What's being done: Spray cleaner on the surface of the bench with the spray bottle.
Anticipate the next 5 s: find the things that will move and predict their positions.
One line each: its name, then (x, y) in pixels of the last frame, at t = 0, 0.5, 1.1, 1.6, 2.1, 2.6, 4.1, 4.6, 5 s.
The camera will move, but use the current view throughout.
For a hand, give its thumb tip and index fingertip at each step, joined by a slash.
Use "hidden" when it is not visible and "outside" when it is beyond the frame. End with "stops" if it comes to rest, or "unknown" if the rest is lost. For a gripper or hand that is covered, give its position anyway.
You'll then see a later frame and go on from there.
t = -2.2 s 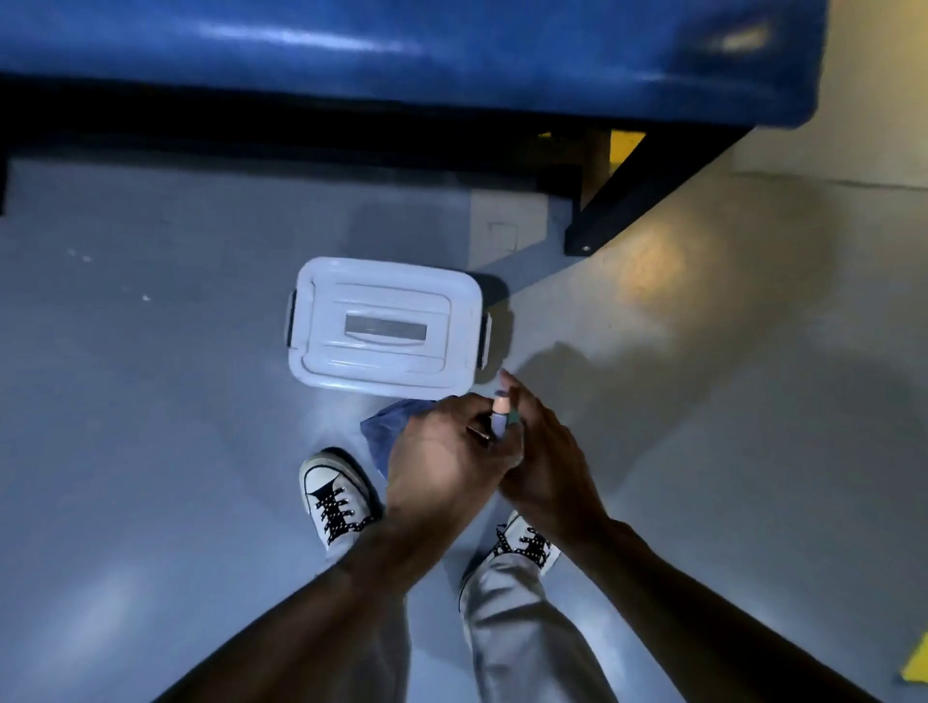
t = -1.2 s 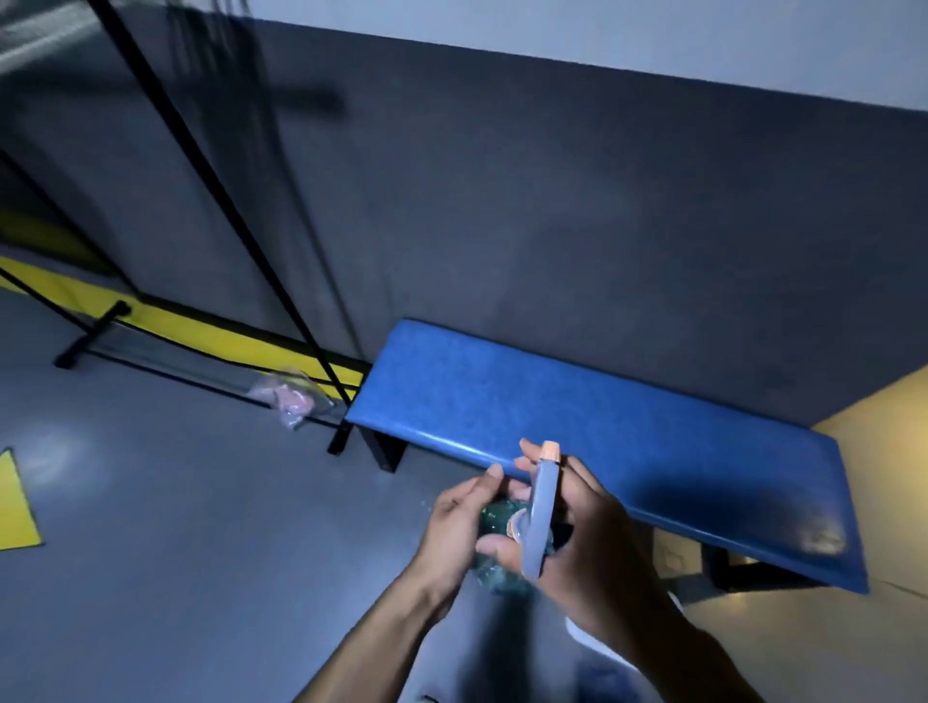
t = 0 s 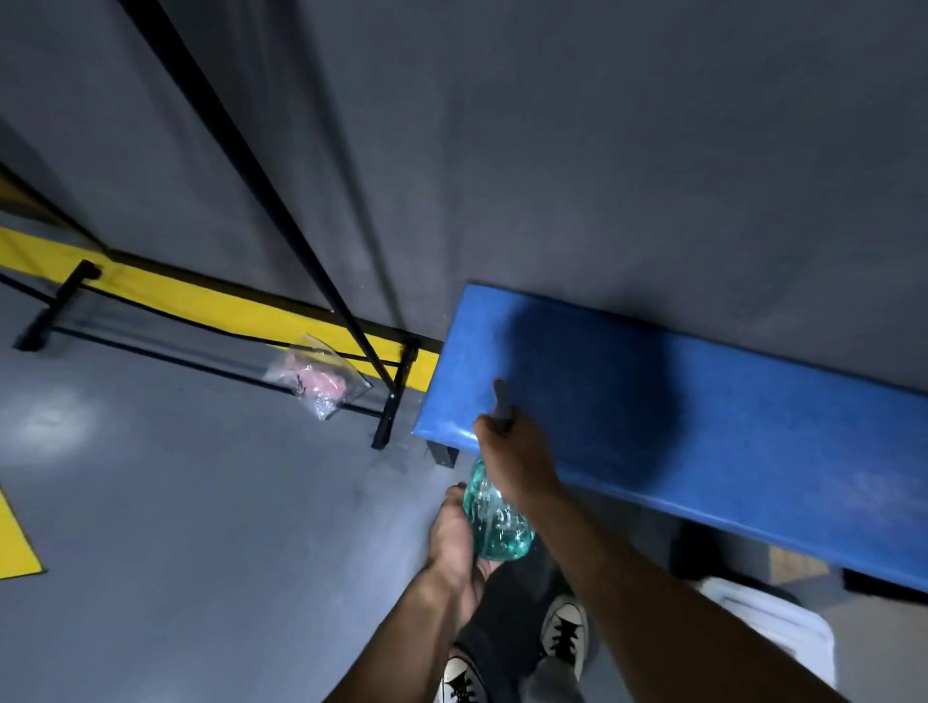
green spray bottle: (499, 497) (509, 510) (576, 561) (713, 604) (777, 680) outside outside outside outside
left hand: (470, 490)/(508, 493) (474, 504)/(514, 508) (538, 538)/(586, 554) (675, 571)/(716, 596) (737, 635)/(778, 661) (838, 688)/outside outside outside outside
right hand: (482, 420)/(496, 445) (497, 424)/(501, 448) (578, 469)/(578, 486) (721, 515)/(715, 522) (784, 585)/(778, 593) (896, 631)/(900, 646) outside outside outside

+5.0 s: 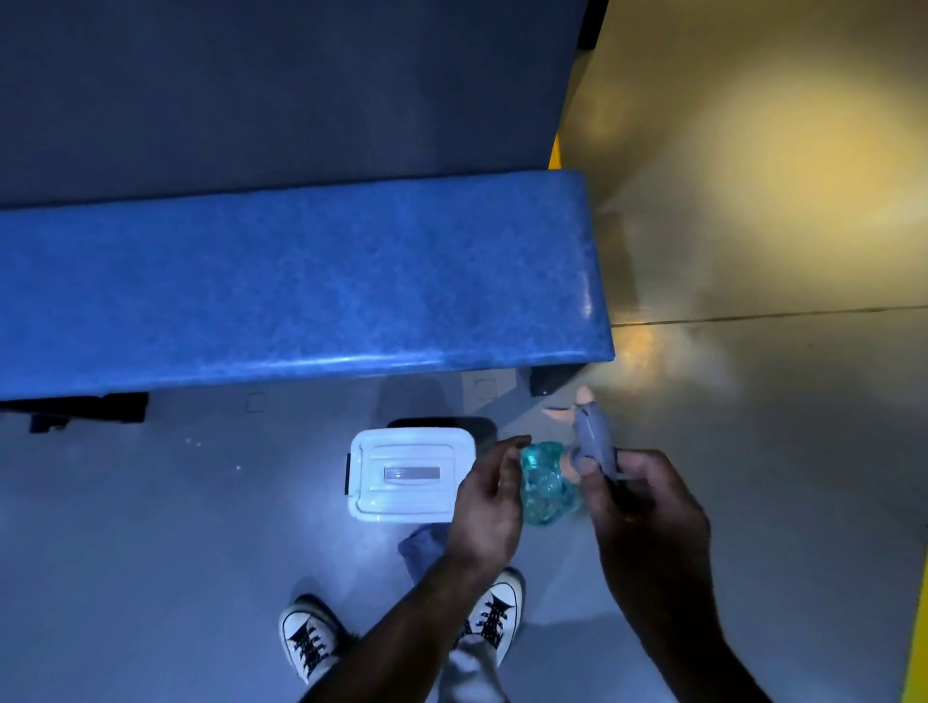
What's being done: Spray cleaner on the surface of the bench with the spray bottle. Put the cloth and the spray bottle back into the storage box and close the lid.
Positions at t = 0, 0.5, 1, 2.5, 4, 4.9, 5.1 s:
green spray bottle: (558, 473) (534, 507) (519, 504) (510, 519) (518, 513) (424, 480) (418, 475)
white storage box lid: (412, 474) (412, 474) (412, 474) (477, 594) (545, 604) stops
blue cloth: (425, 549) (425, 549) (425, 549) hidden (447, 552) (402, 464) (403, 471)
left hand: (516, 450)/(533, 450) (451, 538)/(455, 543) (419, 542)/(424, 542) (423, 563)/(425, 550) (432, 567)/(441, 542) (393, 470)/(393, 463) (388, 477)/(387, 467)
right hand: (581, 463)/(591, 474) (541, 519)/(549, 522) (526, 514)/(537, 519) (522, 624)/(536, 627) (509, 512)/(532, 494) (416, 491)/(433, 463) (416, 492)/(430, 460)

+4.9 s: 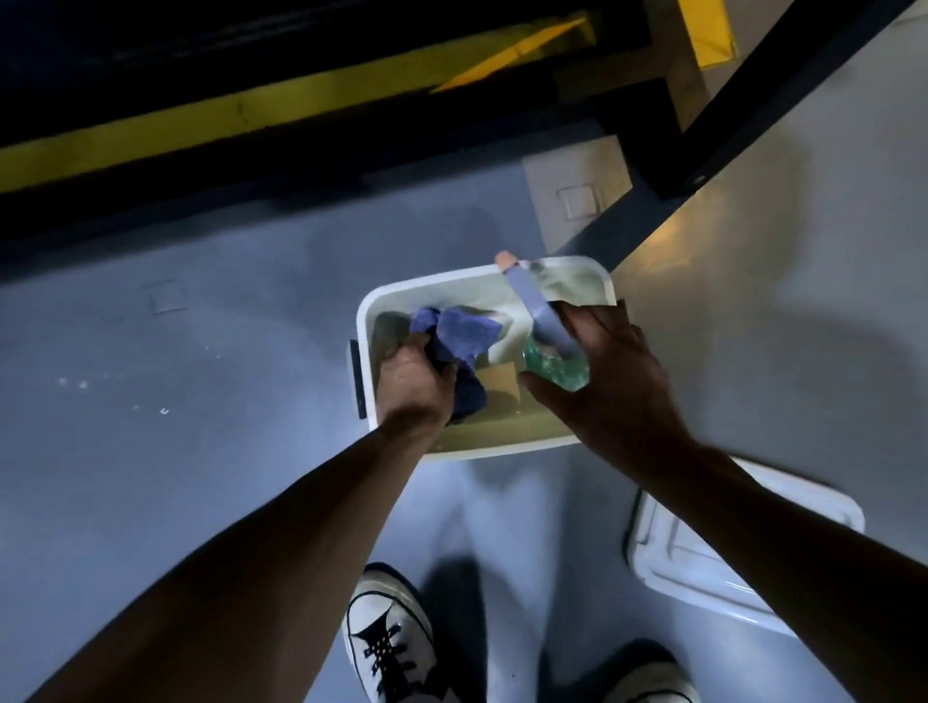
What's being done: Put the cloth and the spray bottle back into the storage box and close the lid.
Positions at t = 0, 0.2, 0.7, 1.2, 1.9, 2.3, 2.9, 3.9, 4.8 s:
green spray bottle: (551, 345) (513, 349) (485, 357) (513, 366) (513, 366) (513, 366) hidden hidden hidden
white storage box lid: (740, 548) (740, 548) (740, 548) (740, 548) (743, 538) (803, 538) (587, 416) (493, 362) (494, 360)
left hand: (450, 356)/(444, 345) (444, 371)/(435, 355) (417, 395)/(422, 389) (609, 448)/(612, 454) (670, 524)/(658, 512) (702, 498)/(694, 481) (446, 443)/(451, 432) (369, 357)/(329, 346) (369, 361)/(372, 378)
right hand: (524, 380)/(546, 315) (507, 389)/(524, 322) (501, 375)/(494, 330) (699, 441)/(709, 417) (835, 566)/(837, 569) (920, 584)/outside (736, 406)/(729, 395) (607, 355)/(640, 321) (606, 355)/(624, 351)

